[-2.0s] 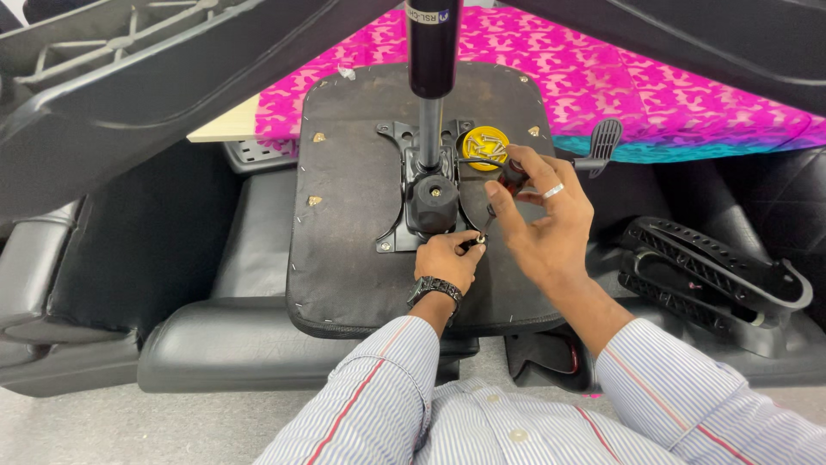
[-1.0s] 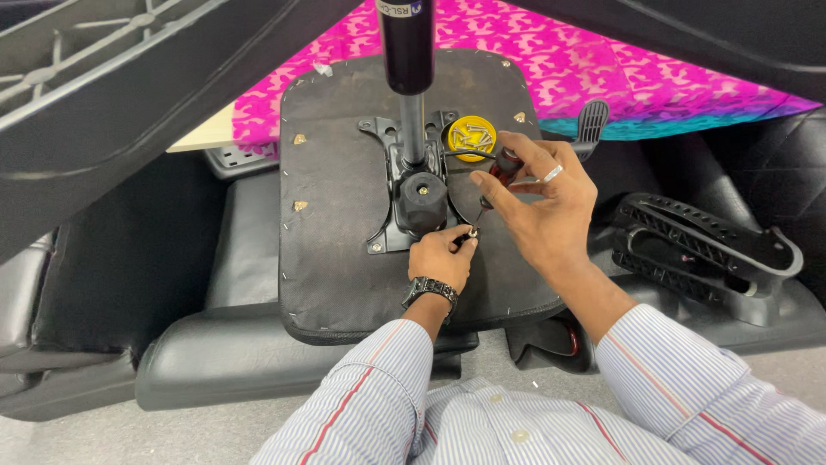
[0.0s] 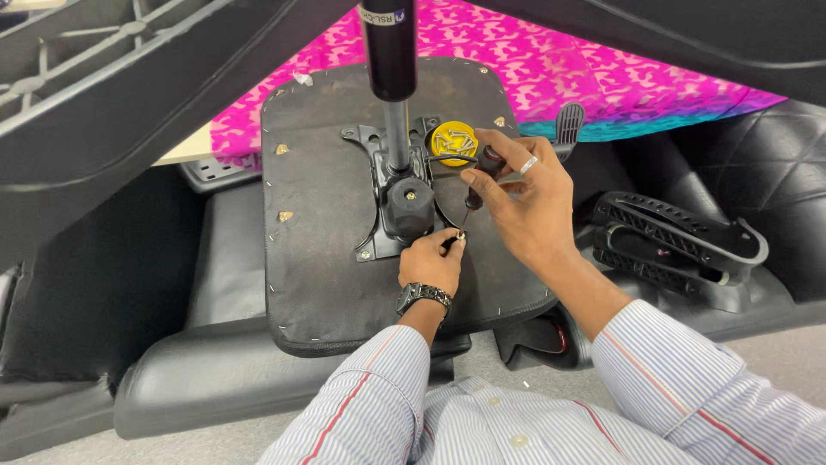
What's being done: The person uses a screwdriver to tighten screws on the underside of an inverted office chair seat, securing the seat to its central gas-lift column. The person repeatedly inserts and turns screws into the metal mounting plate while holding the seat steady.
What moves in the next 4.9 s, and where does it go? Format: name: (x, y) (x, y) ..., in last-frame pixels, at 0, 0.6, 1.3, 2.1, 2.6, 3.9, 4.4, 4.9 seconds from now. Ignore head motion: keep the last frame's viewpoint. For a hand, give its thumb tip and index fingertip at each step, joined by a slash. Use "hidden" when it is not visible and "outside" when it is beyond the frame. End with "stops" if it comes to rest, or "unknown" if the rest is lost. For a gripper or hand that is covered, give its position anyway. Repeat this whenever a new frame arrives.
right hand: (470, 177)/(480, 130) (473, 173)/(482, 130) (484, 171)/(494, 130) (494, 184)/(508, 132) (477, 191)/(490, 147) (479, 190)/(492, 146) stops

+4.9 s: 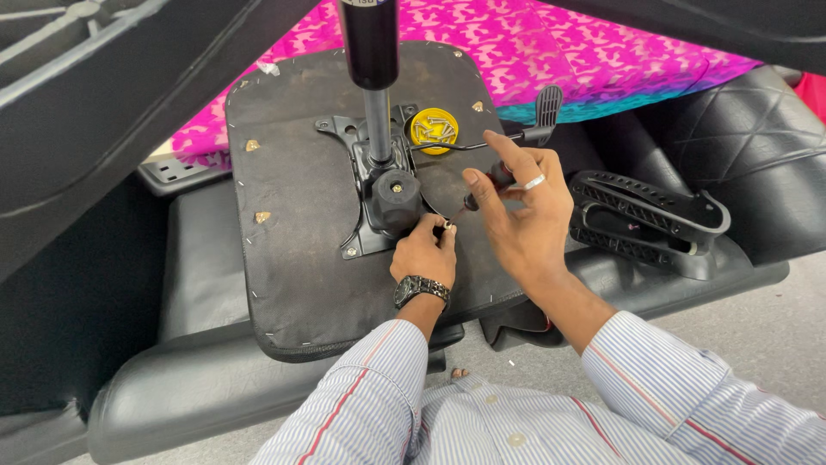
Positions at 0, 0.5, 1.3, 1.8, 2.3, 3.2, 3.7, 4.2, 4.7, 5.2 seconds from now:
red and black screwdriver: (478, 196) (474, 192) (465, 183) (465, 183) (464, 181) (539, 197) (520, 203) (513, 170) (513, 138) (483, 215)
silver screw: (447, 223) (449, 225) (449, 226) (451, 226) (451, 226) (466, 216) (482, 217) (470, 180) hidden hidden
left hand: (453, 230)/(443, 228) (454, 230)/(444, 227) (455, 231)/(445, 227) (455, 231)/(448, 228) (455, 231)/(448, 226) (474, 219)/(469, 221) (476, 206)/(479, 208) (467, 217)/(470, 219) (456, 231)/(460, 232) (470, 216)/(495, 239)
right hand: (468, 180)/(492, 134) (475, 175)/(488, 132) (463, 171)/(479, 120) (465, 168)/(478, 116) (456, 164)/(471, 112) (543, 128)/(551, 79) (486, 230)/(489, 203) (480, 188)/(485, 175) (487, 141)/(487, 130) (480, 196)/(504, 137)

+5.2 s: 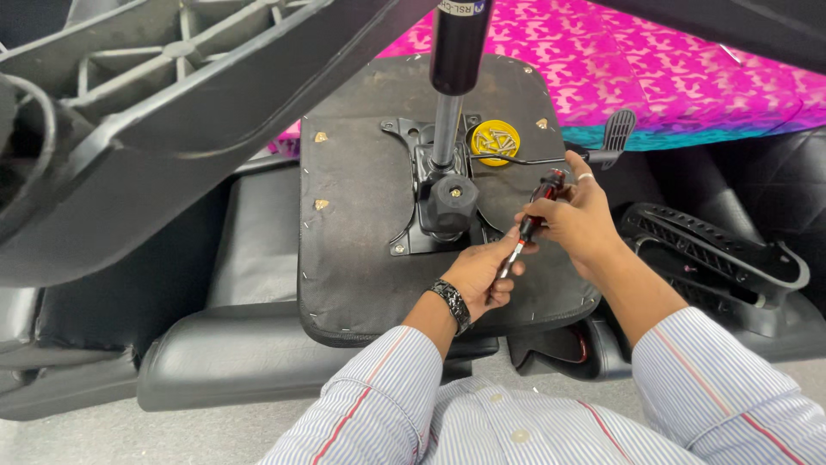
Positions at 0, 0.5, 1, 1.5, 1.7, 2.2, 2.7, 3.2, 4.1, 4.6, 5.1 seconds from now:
red and black screwdriver: (529, 226) (545, 218) (518, 228) (522, 229) (534, 225) (555, 205) (448, 211) (428, 214) (394, 209) (396, 207) (394, 215)
left hand: (517, 226)/(538, 251) (486, 248)/(495, 246) (454, 242)/(459, 239) (452, 244)/(458, 239) (460, 249)/(465, 242) (418, 256)/(417, 252) (412, 242)/(416, 239) (427, 266)/(408, 237) (384, 248)/(381, 239) (388, 240)/(389, 220) (396, 248)/(391, 235)
right hand: (530, 207)/(560, 154) (554, 195)/(593, 180) (537, 208)/(567, 204) (536, 214)/(584, 203) (545, 212)/(595, 197) (563, 189)/(628, 164) (442, 217)/(486, 174) (413, 223)/(444, 177) (376, 210)/(380, 161) (389, 205)/(377, 158) (374, 212)/(367, 169)

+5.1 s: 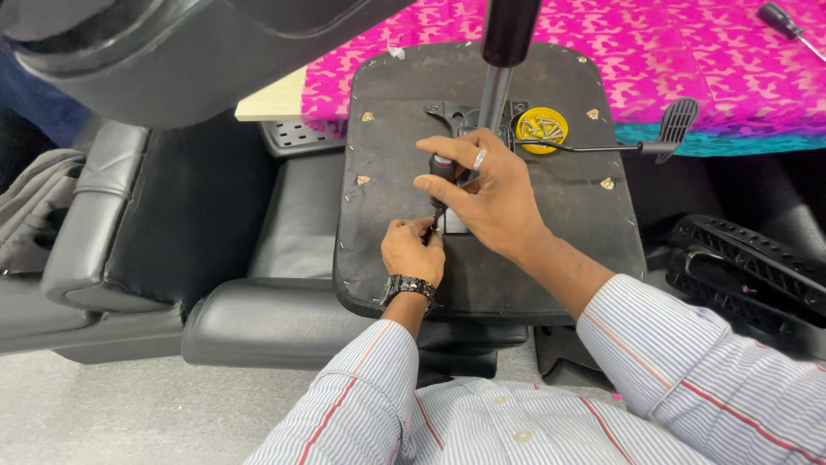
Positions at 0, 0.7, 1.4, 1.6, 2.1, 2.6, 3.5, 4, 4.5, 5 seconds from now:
right hand: (422, 186)/(419, 143) (423, 182)/(423, 136) (427, 172)/(422, 126) (434, 167)/(425, 122) (435, 169)/(429, 120) (434, 168)/(431, 118) (433, 169)/(429, 121) (426, 172)/(424, 126) stops

